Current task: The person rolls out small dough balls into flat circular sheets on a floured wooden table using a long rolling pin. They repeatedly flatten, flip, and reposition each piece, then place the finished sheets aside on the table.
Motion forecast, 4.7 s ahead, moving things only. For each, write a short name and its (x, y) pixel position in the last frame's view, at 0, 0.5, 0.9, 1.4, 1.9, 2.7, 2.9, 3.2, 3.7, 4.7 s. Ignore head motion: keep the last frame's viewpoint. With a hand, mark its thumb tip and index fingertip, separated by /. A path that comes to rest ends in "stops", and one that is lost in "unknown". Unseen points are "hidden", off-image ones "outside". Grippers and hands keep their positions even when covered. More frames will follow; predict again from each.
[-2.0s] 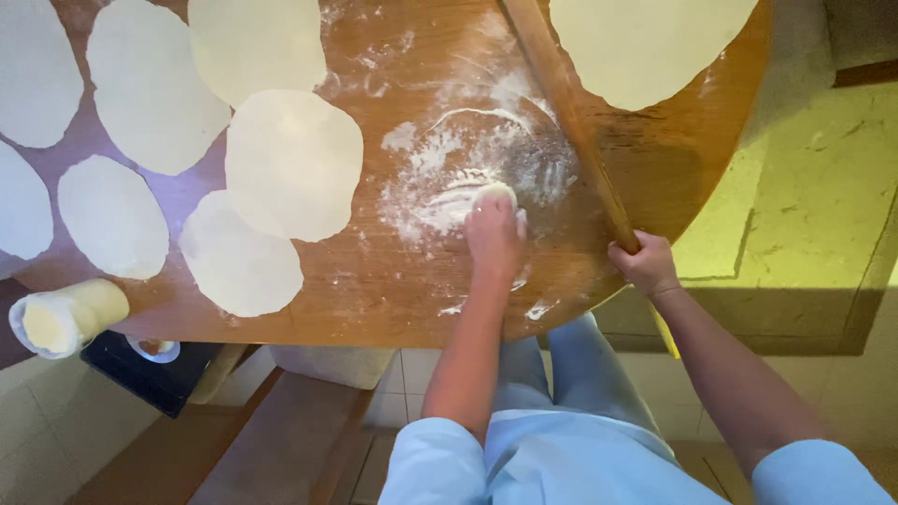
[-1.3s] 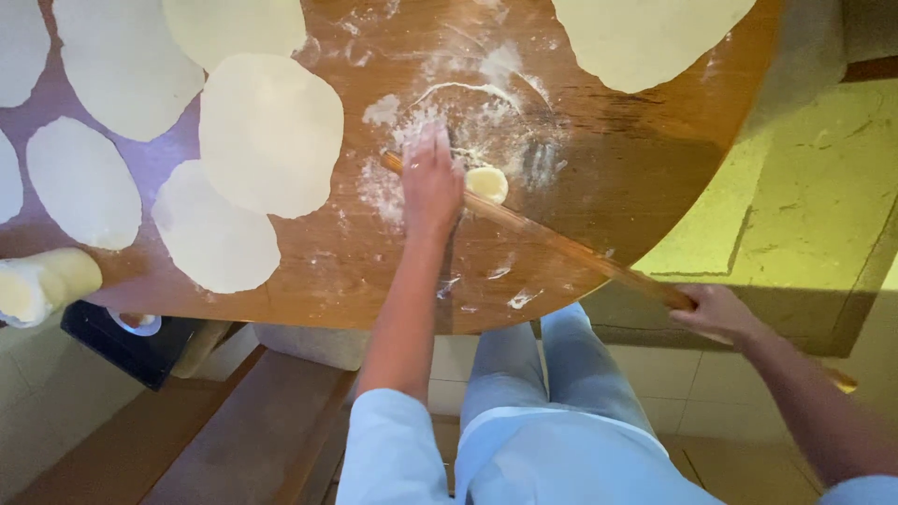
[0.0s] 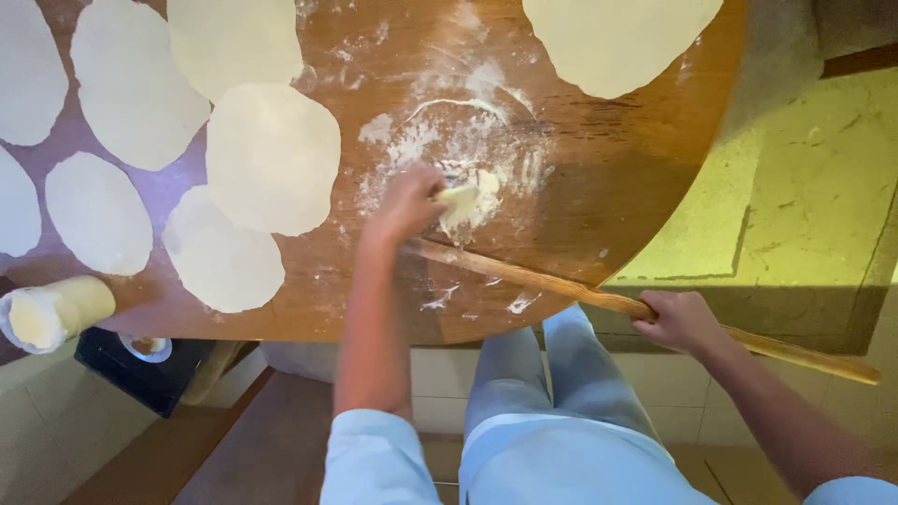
long wooden rolling pin: (624, 304) (628, 257) (617, 255) (607, 282) (645, 200) (614, 302) (601, 258) (569, 183) (550, 163) (645, 230)
piece of dough: (457, 202) (464, 197) (464, 197) (464, 197) (464, 197) (464, 197) (464, 197) (462, 203) (421, 180) (490, 193)
left hand: (445, 212)/(440, 200) (428, 127)/(430, 105) (460, 158)/(430, 123) (450, 234)/(425, 198) (484, 25)/outside (407, 262)/(394, 245) (433, 242)/(426, 240) (443, 233)/(436, 232) (424, 173)/(412, 155) (442, 128)/(446, 121)
right hand: (634, 322)/(651, 314) (655, 278)/(668, 280) (647, 280)/(660, 279) (630, 304)/(639, 299) (680, 235)/(691, 234) (619, 316)/(630, 304) (628, 293)/(642, 287) (618, 256)/(626, 245) (620, 255)/(627, 244) (685, 244)/(688, 249)

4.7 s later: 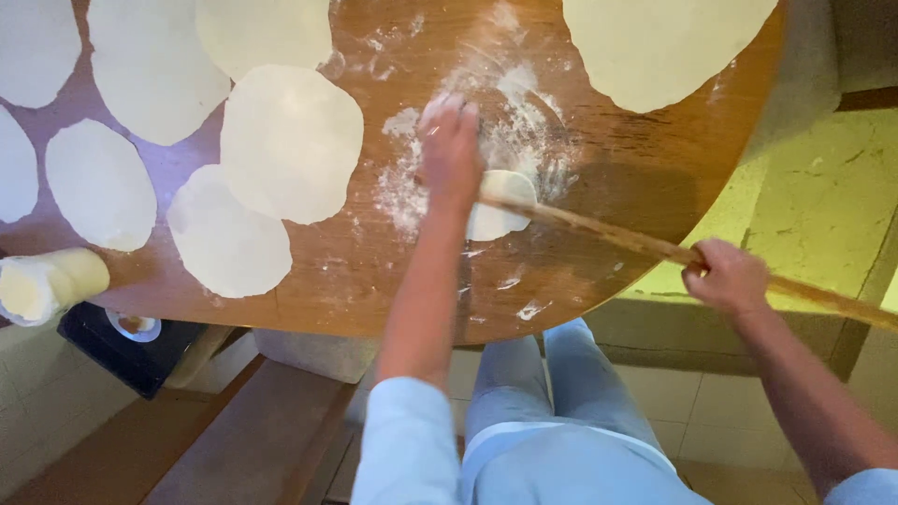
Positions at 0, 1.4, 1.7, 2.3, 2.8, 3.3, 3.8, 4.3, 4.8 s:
long wooden rolling pin: (659, 248) (677, 190) (668, 211) (569, 121) (571, 128) (572, 118) (667, 277) (676, 284) (648, 338)
piece of dough: (497, 205) (497, 205) (497, 205) (502, 197) (471, 184) (488, 162) (511, 208) stops
left hand: (465, 130)/(470, 123) (539, 44)/(515, 1) (448, 98)/(452, 104) (481, 167)/(472, 162) (456, 176)/(461, 155) (502, 202)/(501, 198) (486, 221)/(480, 223) (547, 158)/(522, 116) (471, 271)/(457, 241)
right hand: (694, 265)/(696, 269) (711, 215)/(721, 219) (697, 245)/(700, 243) (623, 230)/(631, 237) (621, 233)/(632, 243) (623, 235)/(635, 244) (693, 304)/(704, 304) (690, 308)/(702, 304) (649, 353)/(659, 347)

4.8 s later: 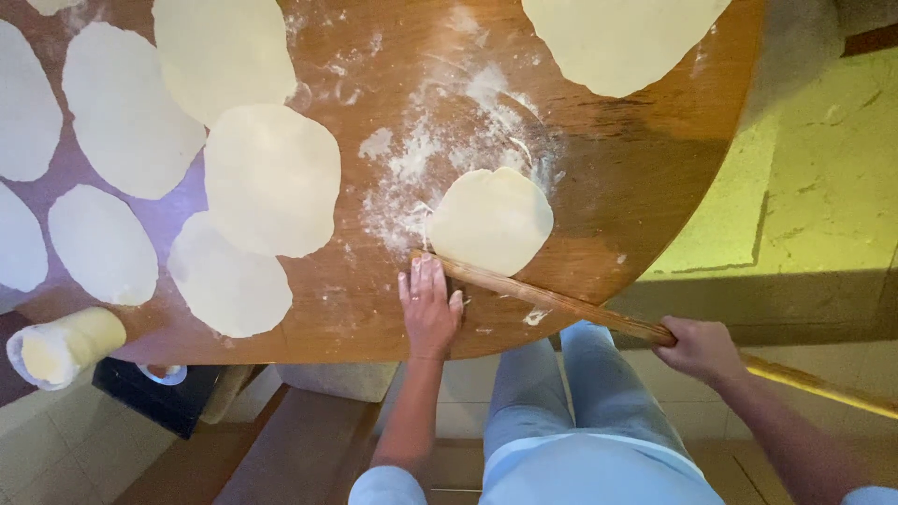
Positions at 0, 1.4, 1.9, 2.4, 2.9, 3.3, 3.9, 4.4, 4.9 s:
long wooden rolling pin: (652, 332) (671, 291) (635, 336) (558, 172) (563, 153) (568, 159) (566, 157) (634, 252) (670, 244)
piece of dough: (490, 222) (490, 222) (490, 222) (487, 226) (489, 224) (415, 206) (454, 200) (483, 209) (483, 209)
left hand: (460, 286)/(440, 258) (541, 195)/(511, 154) (461, 328)/(442, 306) (441, 274)/(439, 279) (465, 269)/(459, 272) (389, 207)/(380, 179) (513, 229)/(517, 219) (507, 294)/(509, 281) (490, 153)/(493, 125)
right hand: (660, 344)/(671, 337) (671, 301)/(685, 299) (631, 347)/(649, 337) (607, 252)/(623, 251) (613, 245)/(625, 256) (617, 249)/(624, 260) (615, 249)/(626, 259) (657, 284)/(668, 277) (686, 255)/(698, 249)

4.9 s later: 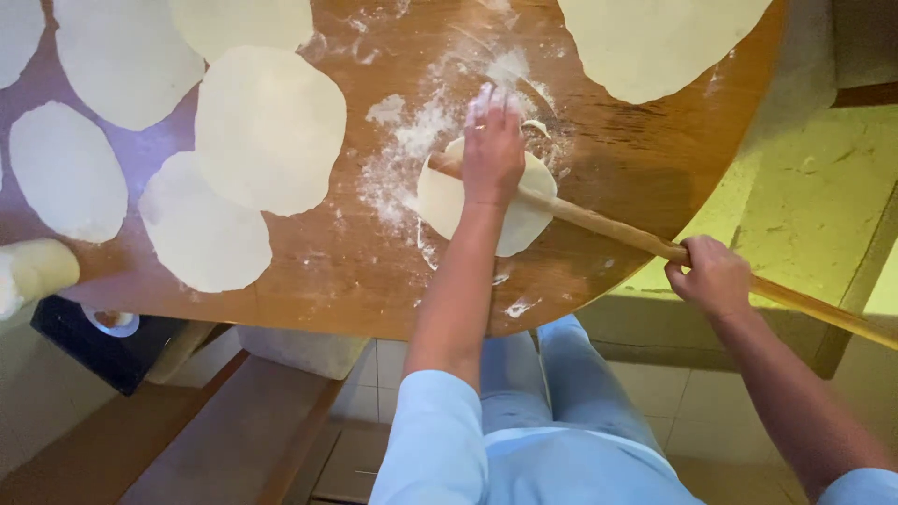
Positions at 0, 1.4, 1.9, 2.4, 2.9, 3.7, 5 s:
long wooden rolling pin: (666, 250) (654, 251) (686, 182) (669, 256) (645, 316) (673, 282) (564, 272)
left hand: (508, 133)/(515, 105) (522, 167)/(493, 125) (561, 3)/outside (560, 129)/(551, 89) (484, 298)/(460, 273) (519, 226)/(488, 201) (456, 235)/(448, 233)
right hand: (675, 265)/(686, 260) (657, 267)/(675, 268) (699, 218)/(709, 222) (681, 282)/(696, 283) (654, 329)/(660, 322) (708, 293)/(716, 293) (600, 337)/(613, 327)

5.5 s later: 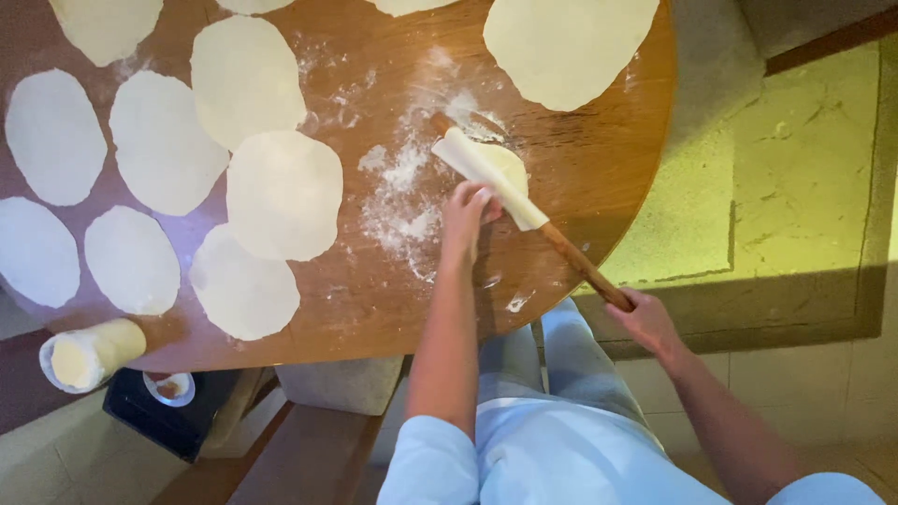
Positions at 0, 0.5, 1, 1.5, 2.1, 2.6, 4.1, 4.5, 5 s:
long wooden rolling pin: (558, 241) (520, 251) (514, 273) (542, 256) (595, 222) (634, 216) (638, 267) (663, 218) (667, 214)
piece of dough: (490, 177) (442, 183) (428, 218) (461, 210) (477, 205) (481, 195) stops
left hand: (487, 192)/(486, 186) (388, 248)/(392, 245) (395, 252)/(394, 240) (482, 194)/(480, 180) (527, 219)/(533, 201) (500, 195)/(467, 174) (495, 279)/(469, 257) (523, 200)/(506, 173) (529, 251)/(494, 236)
right hand: (604, 307)/(612, 298) (568, 310)/(580, 330) (549, 328)/(558, 319) (578, 330)/(590, 314) (651, 283)/(663, 271) (652, 238)/(664, 235) (652, 285)/(655, 276) (696, 236)/(703, 236) (713, 217)/(721, 215)

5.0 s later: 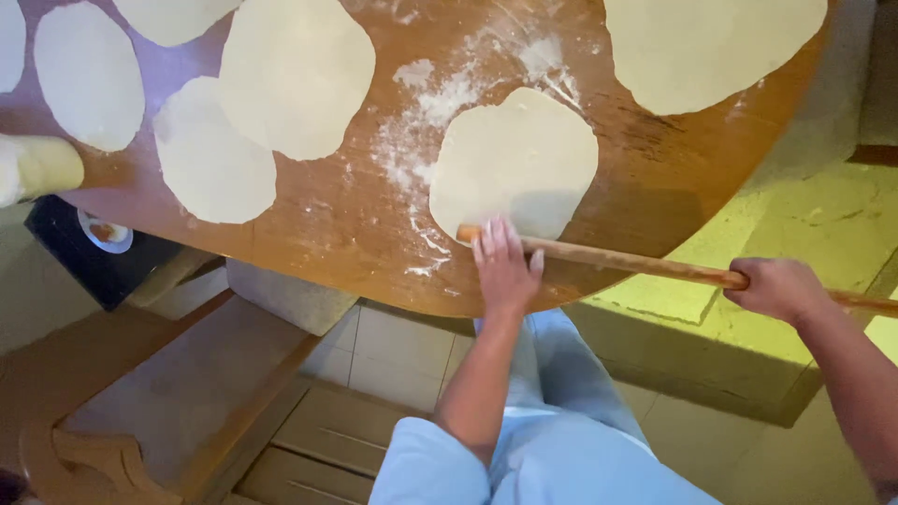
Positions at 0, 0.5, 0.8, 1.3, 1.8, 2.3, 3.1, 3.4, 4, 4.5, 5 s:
long wooden rolling pin: (695, 272) (682, 279) (668, 275) (670, 250) (581, 276) (540, 276) (580, 272) (614, 280) (454, 285) (498, 258) (565, 279)
piece of dough: (514, 168) (514, 168) (514, 168) (514, 168) (514, 168) (509, 179) (563, 168) (590, 148) (360, 222) (395, 205) (395, 199)
left hand: (538, 252)/(508, 220) (471, 241)/(455, 213) (521, 194)/(500, 161) (624, 29)/outside (429, 198)/(420, 199) (442, 195)/(433, 192) (470, 218)/(473, 214) (432, 220)/(436, 222) (296, 236)/(298, 228) (423, 208)/(421, 196) (446, 185)/(450, 159)
right hand: (733, 290)/(740, 292) (703, 300)/(716, 304) (685, 300)/(690, 304) (683, 298)/(692, 294) (602, 360)/(617, 355) (548, 358)/(561, 354) (584, 374)/(589, 390) (630, 383)/(623, 416) (503, 354)/(515, 361) (552, 345)/(558, 323) (583, 328)/(595, 307)

